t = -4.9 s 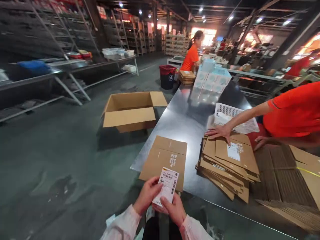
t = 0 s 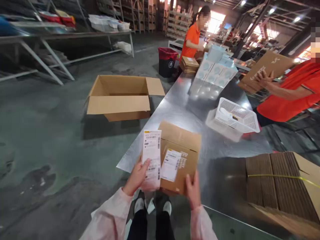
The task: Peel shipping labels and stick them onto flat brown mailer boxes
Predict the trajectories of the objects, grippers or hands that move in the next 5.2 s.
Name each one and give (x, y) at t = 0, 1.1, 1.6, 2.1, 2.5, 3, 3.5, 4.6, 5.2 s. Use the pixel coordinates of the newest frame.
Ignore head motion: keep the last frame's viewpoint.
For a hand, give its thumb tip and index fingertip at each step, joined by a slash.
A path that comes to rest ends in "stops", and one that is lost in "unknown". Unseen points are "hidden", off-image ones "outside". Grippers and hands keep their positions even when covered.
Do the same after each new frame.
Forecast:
strip of shipping labels: (151, 160) (150, 191) (131, 202) (146, 160) (168, 179) (152, 195) (148, 192) (156, 162) (155, 193)
small flat brown mailer box: hidden (157, 157) (157, 157) (170, 160) (228, 175) stops
small flat brown mailer box: hidden hidden hidden hidden (154, 159) (154, 159) (154, 159) (187, 162) (206, 174)
white shipping label: hidden (154, 177) (158, 160) (163, 164) (224, 181) stops
white shipping label: hidden hidden hidden hidden (169, 166) (152, 190) (156, 169) (182, 165) (204, 173)
left hand: (151, 159)/(153, 157) (154, 187)/(153, 184) (125, 211)/(131, 209) (149, 158)/(150, 158) (166, 193)/(167, 179) (153, 186)/(147, 195) (149, 196)/(152, 193) (156, 159)/(161, 161) (156, 185)/(155, 188)

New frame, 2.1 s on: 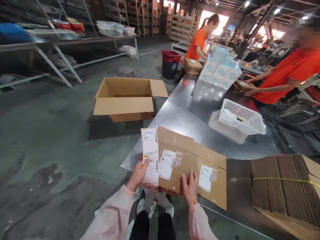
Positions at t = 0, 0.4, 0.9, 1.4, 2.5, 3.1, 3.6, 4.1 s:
strip of shipping labels: (150, 160) (172, 179) (155, 195) (151, 191) (160, 162) (159, 193) (152, 191) hidden
small flat brown mailer box: (174, 161) (233, 177) stops
small flat brown mailer box: hidden (158, 159) (158, 159) (158, 159) (191, 163) (210, 176) stops
white shipping label: (166, 164) (229, 183) stops
white shipping label: hidden (173, 166) (156, 190) (160, 169) (185, 166) (208, 175) stops
white shipping label: hidden hidden hidden hidden hidden (160, 189) (159, 167) (161, 164)
left hand: (152, 158)/(154, 158) (170, 193)/(171, 179) (156, 185)/(151, 194) (153, 196)/(155, 193) (160, 159)/(164, 161) (159, 185)/(158, 188) (152, 196)/(154, 193) unknown
right hand: (186, 174)/(189, 168) (191, 188)/(188, 181) (157, 182)/(157, 182) (162, 154)/(164, 156) (205, 174)/(210, 167) (156, 191)/(156, 187) (163, 155)/(164, 154) (159, 189)/(157, 180)

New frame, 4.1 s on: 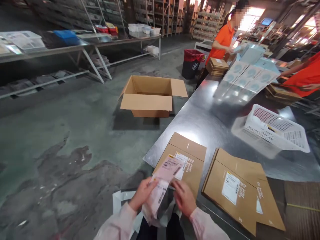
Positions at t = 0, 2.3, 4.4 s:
strip of shipping labels: hidden (196, 205) (174, 165)
small flat brown mailer box: hidden (199, 166) (241, 183)
white shipping label: hidden (209, 197) (235, 183)
right hand: (177, 190)/(175, 180) (199, 203)/(191, 194) (251, 206)/(255, 202)

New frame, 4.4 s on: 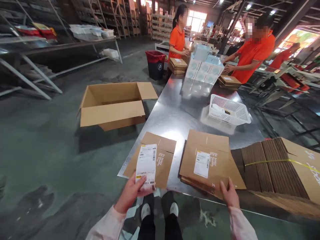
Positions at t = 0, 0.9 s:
strip of shipping labels: (146, 169) (140, 188)
small flat brown mailer box: (206, 162) (193, 165)
white shipping label: (202, 164) (190, 164)
white shipping label: (147, 160) (140, 185)
left hand: (148, 175)/(149, 168) (141, 178)/(139, 184)
right hand: (216, 177)/(220, 173) (141, 175)/(143, 177)

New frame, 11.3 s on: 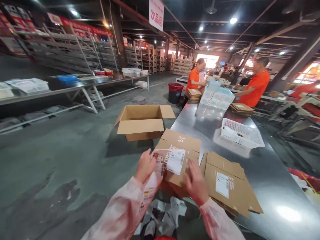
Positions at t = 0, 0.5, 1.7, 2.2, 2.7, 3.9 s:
strip of shipping labels: (151, 183) (173, 168) (160, 198) (155, 185) (176, 170) (161, 196)
flat brown Sbeauty mailer box: (178, 157) (224, 168) (224, 184) (224, 184) hidden hidden
flat brown Sbeauty mailer box: hidden (178, 164) (178, 164) (178, 159) (227, 172) (195, 187)
white shipping label: (175, 161) (228, 173) (222, 182) (222, 182) hidden hidden
white shipping label: hidden (183, 147) (170, 161) (173, 160) (230, 177) (202, 183)
left hand: (159, 153)/(158, 155) (175, 167)/(175, 166) (159, 204)/(161, 201) (158, 153)/(159, 154) (180, 173)/(178, 169) (160, 178)/(161, 179)
right hand: (182, 177)/(184, 163) (245, 180)/(250, 175) (175, 147)/(180, 140) (185, 174)/(190, 166) (240, 183)/(245, 178) (162, 174)/(165, 174)

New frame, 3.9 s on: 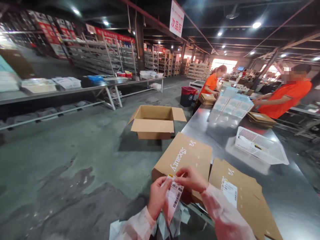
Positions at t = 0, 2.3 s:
strip of shipping labels: (171, 198) (183, 198)
left hand: (172, 179)/(172, 180) (185, 181)/(178, 190)
right hand: (175, 176)/(177, 176) (189, 185)/(189, 183)

